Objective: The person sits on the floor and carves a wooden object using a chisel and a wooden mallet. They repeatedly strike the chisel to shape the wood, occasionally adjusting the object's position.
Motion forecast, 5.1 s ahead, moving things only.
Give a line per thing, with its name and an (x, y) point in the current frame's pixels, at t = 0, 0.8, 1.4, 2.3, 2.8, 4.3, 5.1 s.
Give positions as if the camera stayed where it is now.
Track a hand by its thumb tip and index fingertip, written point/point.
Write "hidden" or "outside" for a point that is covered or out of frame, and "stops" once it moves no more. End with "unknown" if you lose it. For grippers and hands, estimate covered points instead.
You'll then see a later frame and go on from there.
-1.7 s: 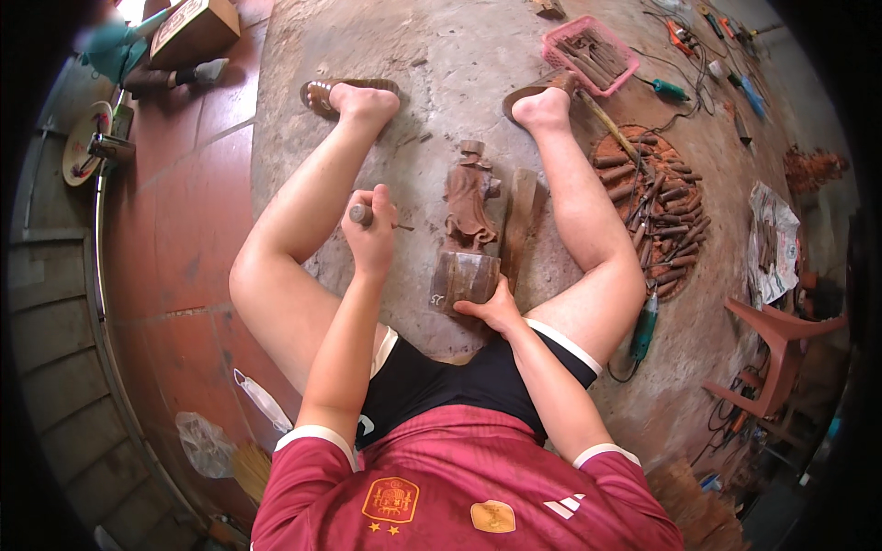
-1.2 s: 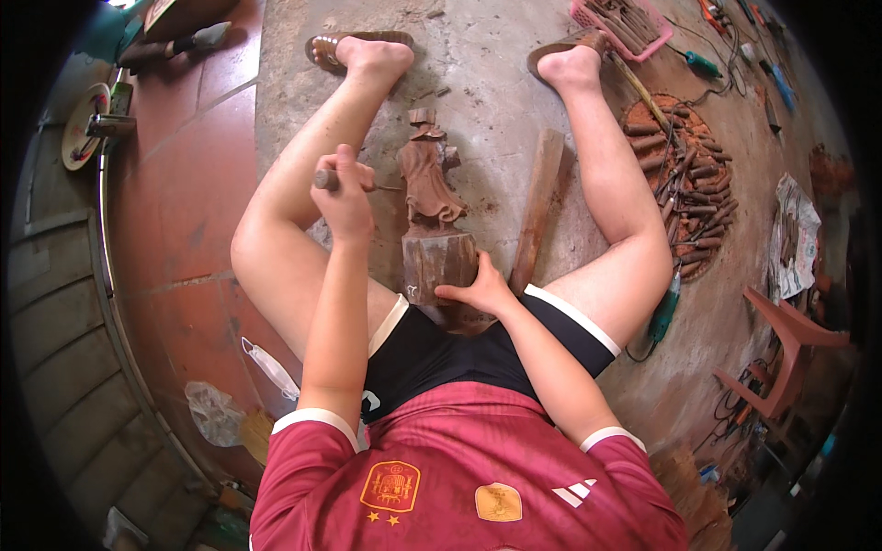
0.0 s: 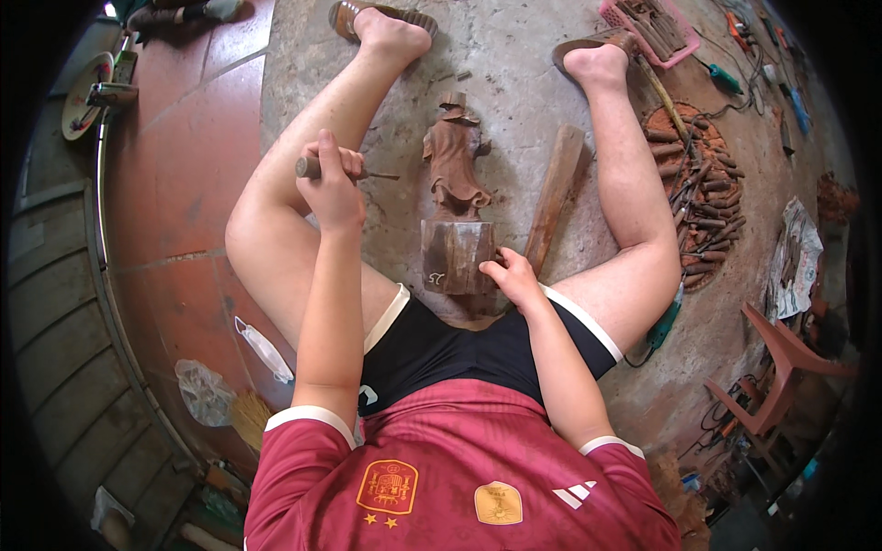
carved wooden figurine on block base: (456, 198) (443, 196) (458, 197) (476, 202) (480, 197) (487, 202) (502, 204)
wooden-handled chisel: (338, 171) (345, 170) (341, 170) (347, 168) (350, 169) (357, 171) (458, 191)
left hand: (323, 133)/(332, 151) (337, 134)/(345, 153) (333, 134)/(340, 154) (338, 132)/(345, 153) (342, 133)/(346, 156) (350, 135)/(356, 158) (479, 196)/(474, 188)
right hand: (483, 264)/(489, 251) (442, 273)/(483, 252) (468, 213)/(484, 207) (464, 215)/(507, 195) (466, 210)/(511, 197) (473, 213)/(521, 194) (484, 274)/(529, 250)

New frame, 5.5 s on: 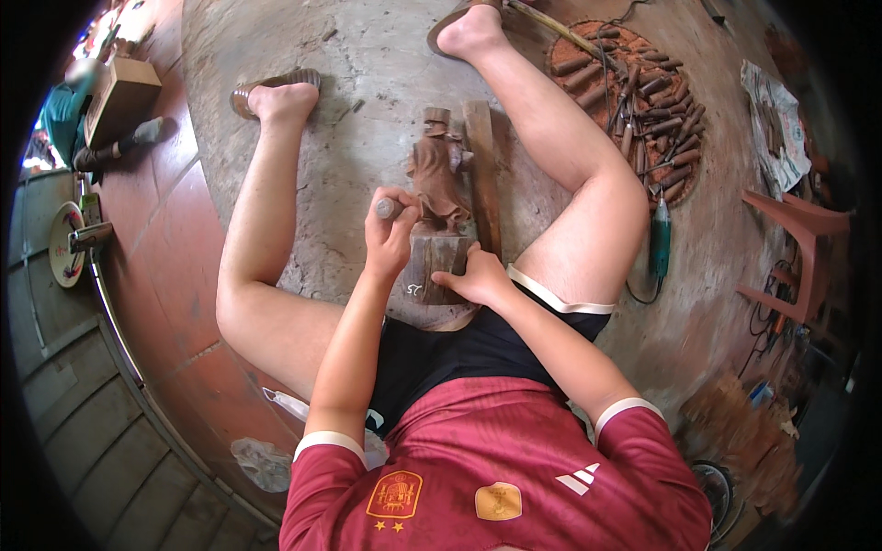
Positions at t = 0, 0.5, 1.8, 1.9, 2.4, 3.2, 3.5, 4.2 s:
carved wooden figurine on block base: (438, 207) (413, 202) (420, 226) stops
long flat wooden mallet: (484, 176) (484, 176) (483, 198) (486, 195) (406, 199) (416, 192) (413, 199) (415, 189)
left hand: (413, 209)/(407, 203) (402, 205)/(398, 202) (401, 206)/(396, 202) (406, 205)/(401, 201) (418, 198)/(422, 190) (415, 191)/(422, 186) (422, 195)/(426, 186) (422, 203)/(428, 195)
right hand: (435, 279)/(480, 251) (419, 280)/(461, 233) (481, 235)/(476, 227) (493, 247)/(488, 226) (488, 280)/(465, 221) (508, 287)/(487, 231) (500, 287)/(481, 238) (509, 299)/(496, 242)

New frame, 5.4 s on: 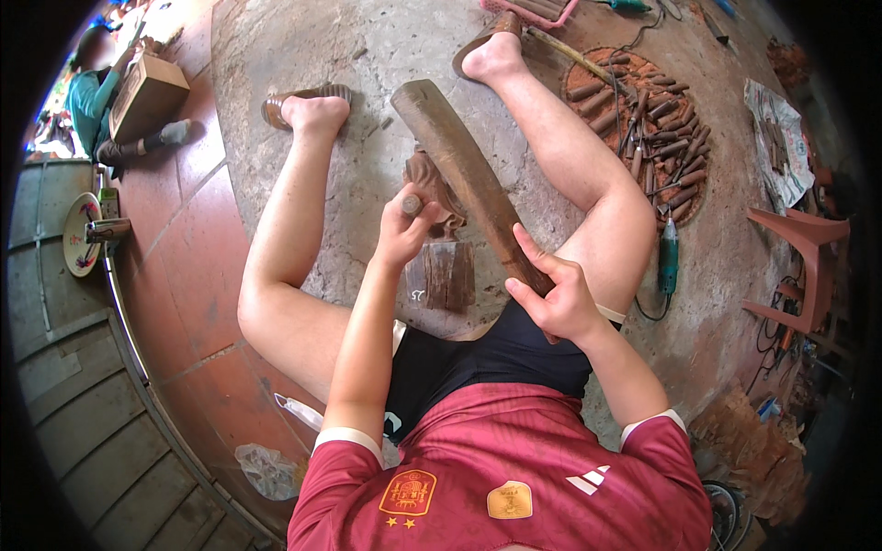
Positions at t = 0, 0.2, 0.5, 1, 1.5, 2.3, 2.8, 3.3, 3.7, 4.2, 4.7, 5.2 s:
wooden-handled chisel: (413, 208) (419, 207) (423, 206) (426, 214) (434, 206) (445, 194) (433, 205) (440, 189) (432, 193) (425, 193) (418, 193) (417, 194)
long flat wooden mallet: (471, 186) (466, 191) (463, 191) (452, 199) (456, 210) (474, 180) (459, 210) (464, 192) (461, 196) (428, 197) (434, 179) (443, 190)
left hand: (434, 204)/(427, 210) (439, 209)/(430, 210) (443, 210)/(437, 211) (447, 205)/(453, 196) (453, 212)/(458, 197) (462, 203)/(460, 198) (456, 196)/(461, 181) (458, 194)/(452, 192) (448, 192)/(447, 186) (437, 192)/(441, 181) stops
right hand: (516, 283)/(518, 227) (513, 293)/(515, 234) (512, 297)/(513, 236) (516, 298)/(510, 241) (519, 294)/(507, 245) (527, 283)/(521, 226) (527, 282)/(509, 228) (525, 280)/(514, 225) (524, 269)/(507, 212) (511, 277)/(487, 223) (510, 267)/(487, 210) (507, 262)/(484, 206)

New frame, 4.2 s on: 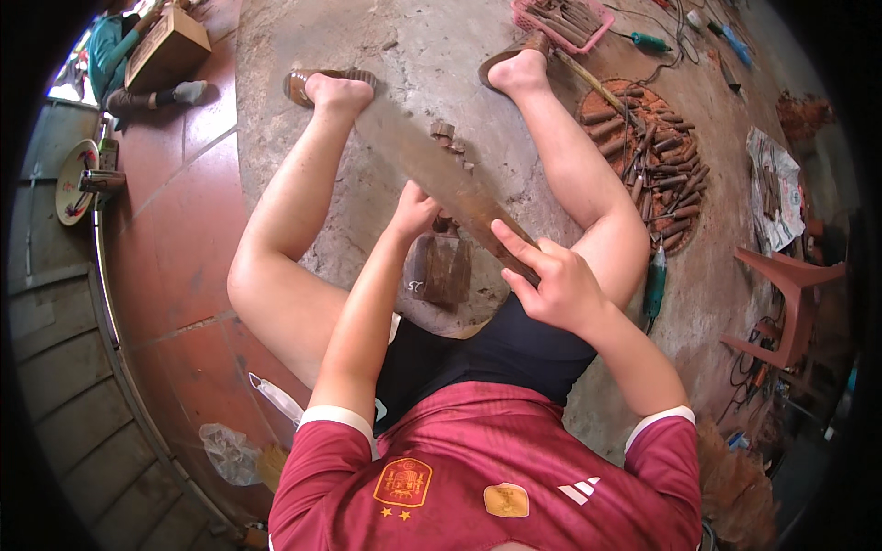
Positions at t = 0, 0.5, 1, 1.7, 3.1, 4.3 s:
wooden-handled chisel: (436, 189) (430, 187) (429, 188) hidden (422, 216) (419, 204)
long flat wooden mallet: (448, 189) (459, 172) (465, 184) (446, 193) (513, 197) (498, 213)
left hand: (449, 190)/(453, 179) (450, 190)/(455, 183) (448, 188)/(453, 186) (456, 195)/(455, 181) (436, 192)/(428, 215) (442, 190)/(434, 204)
right hand: (516, 277)/(502, 221) (518, 267)/(505, 209) (515, 262)/(501, 205) (512, 282)/(498, 225) (545, 284)/(551, 235) (490, 252)/(523, 215)

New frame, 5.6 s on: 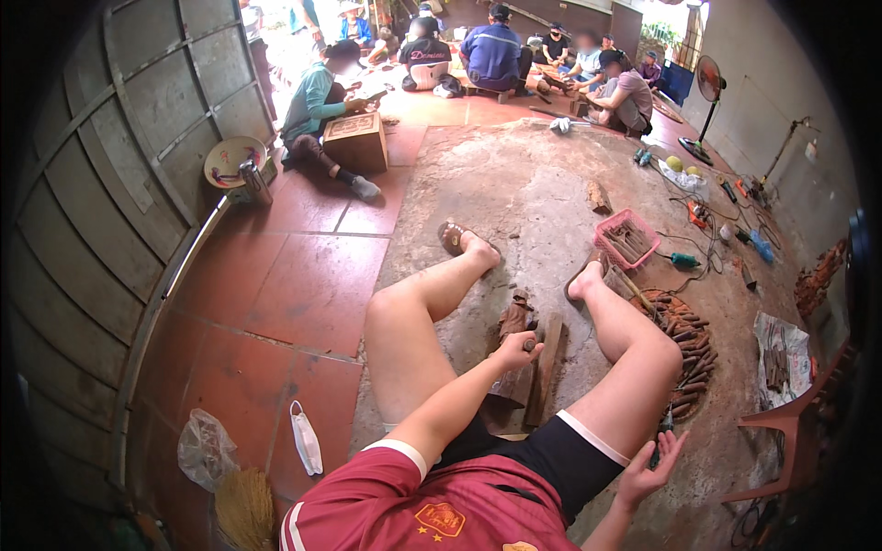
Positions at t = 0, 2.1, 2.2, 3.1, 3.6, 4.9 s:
wooden-handled chisel: (528, 344) (530, 334) (529, 334) (479, 327) (482, 325) (506, 332)
left hand: (542, 345)/(532, 345) (543, 343)/(528, 346) (543, 343)/(528, 347) (500, 327)/(497, 336) (504, 324)/(494, 332) (520, 329)/(512, 335)
right hand: (656, 443)/(686, 430) (646, 321)/(642, 307) (647, 320)/(643, 307) (647, 362)/(637, 347) (544, 340)/(560, 347) (554, 355)/(574, 353)

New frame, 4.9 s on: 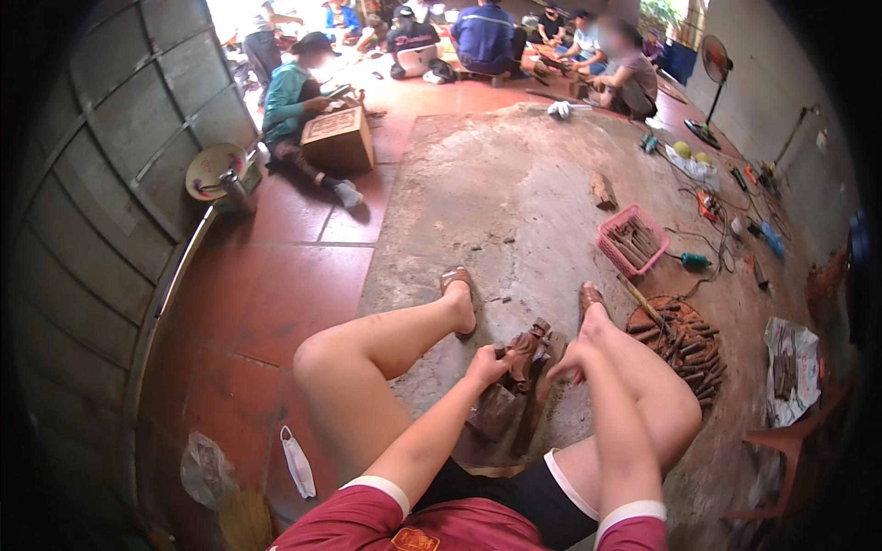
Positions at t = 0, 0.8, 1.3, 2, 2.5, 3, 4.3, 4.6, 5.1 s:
wooden-handled chisel: (498, 354) (480, 352) (473, 340) (530, 354) (504, 360) (500, 364) (488, 359) stops
left hand: (513, 352)/(505, 357) (494, 350)/(492, 359) (487, 335)/(482, 347) (543, 351)/(534, 351) (514, 357)/(508, 356) (514, 364)/(517, 364) (502, 360)/(500, 363) (498, 354)/(496, 357) (505, 353)/(503, 357)
right hand: (549, 381)/(571, 376) (612, 418)/(616, 425) (593, 479)/(599, 484) (639, 423)/(638, 419) (680, 330)/(671, 317) (658, 335)/(658, 317) (624, 453)/(632, 453) (645, 463)/(664, 465) (691, 453)/(696, 450)

